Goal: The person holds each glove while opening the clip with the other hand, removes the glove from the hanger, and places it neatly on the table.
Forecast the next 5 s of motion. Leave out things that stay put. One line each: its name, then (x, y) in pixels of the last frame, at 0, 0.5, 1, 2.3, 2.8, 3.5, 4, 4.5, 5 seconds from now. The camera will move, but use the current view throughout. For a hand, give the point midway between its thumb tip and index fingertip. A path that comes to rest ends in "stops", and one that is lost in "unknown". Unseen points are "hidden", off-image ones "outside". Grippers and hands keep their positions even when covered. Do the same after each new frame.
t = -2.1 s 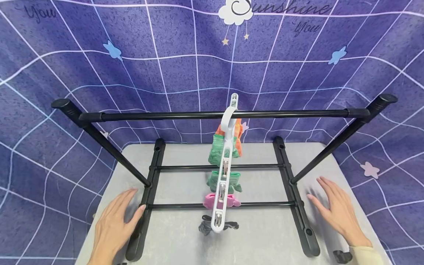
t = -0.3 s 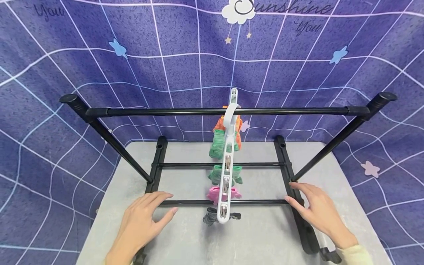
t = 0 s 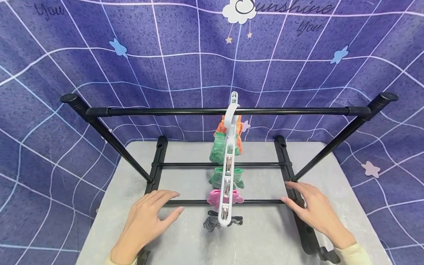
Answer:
left hand: (176, 201) (185, 201) (193, 205) (213, 214) (214, 213) (216, 215) stops
right hand: (280, 191) (274, 191) (265, 195) (241, 209) (226, 214) (218, 218) stops

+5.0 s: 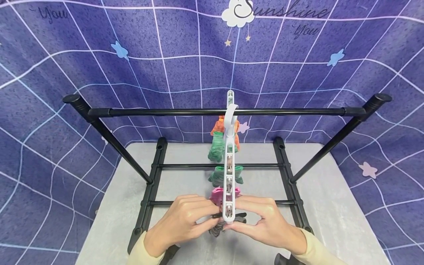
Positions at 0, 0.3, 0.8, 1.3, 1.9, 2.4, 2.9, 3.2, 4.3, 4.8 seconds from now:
gray striped knit glove: (219, 225) (219, 225) (219, 224) (220, 224) (219, 225) (219, 225) (218, 225) (217, 224) (214, 226) (209, 225)
left hand: (216, 216) (216, 216) (216, 216) (217, 216) (217, 217) (216, 215) (216, 215) (215, 215) (208, 217) (202, 218)

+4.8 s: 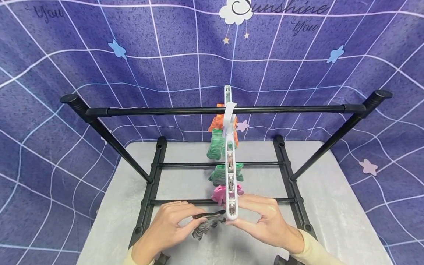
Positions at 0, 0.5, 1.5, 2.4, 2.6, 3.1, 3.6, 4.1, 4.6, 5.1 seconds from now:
gray striped knit glove: (209, 225) (206, 227) (204, 228) (200, 228) (200, 228) (196, 228) (195, 228) (192, 226) (191, 226) (185, 229)
left hand: (202, 217) (198, 218) (195, 220) (191, 219) (191, 219) (189, 218) (187, 218) (184, 216) (182, 215) (174, 216)
right hand: (222, 216) (222, 217) (226, 216) (229, 191) (224, 189) (215, 186) (215, 187) (217, 187) (220, 188) (222, 186)

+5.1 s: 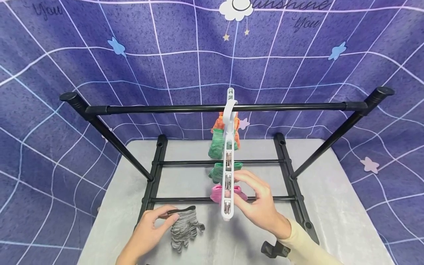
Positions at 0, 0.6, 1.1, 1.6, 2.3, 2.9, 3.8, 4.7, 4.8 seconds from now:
gray striped knit glove: (185, 227) (169, 231) (172, 230) (169, 231) (167, 236) (164, 233) (165, 236) (167, 241) (167, 241)
left hand: (174, 214) (166, 211) (161, 205) (162, 207) (164, 211) (160, 208) (160, 211) stops

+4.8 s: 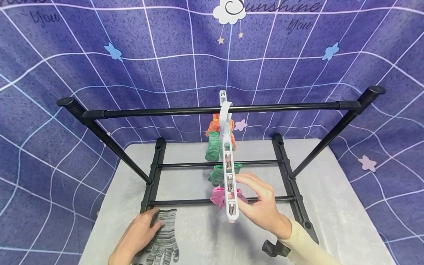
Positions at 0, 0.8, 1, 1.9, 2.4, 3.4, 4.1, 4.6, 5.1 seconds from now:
left hand: (157, 215) (162, 211) (165, 208) (186, 199) (197, 196) (212, 192) stops

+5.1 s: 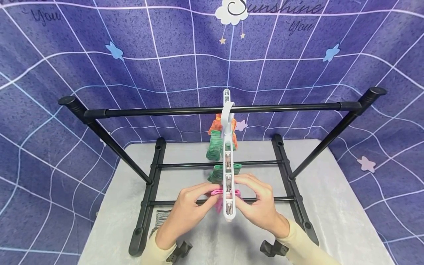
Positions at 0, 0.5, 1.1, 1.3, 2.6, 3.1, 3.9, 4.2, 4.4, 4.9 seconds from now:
pink knit glove: (221, 199) (221, 201) (223, 203) (223, 204) (222, 205) (222, 206) (219, 204) (219, 206) (219, 209) (220, 210)

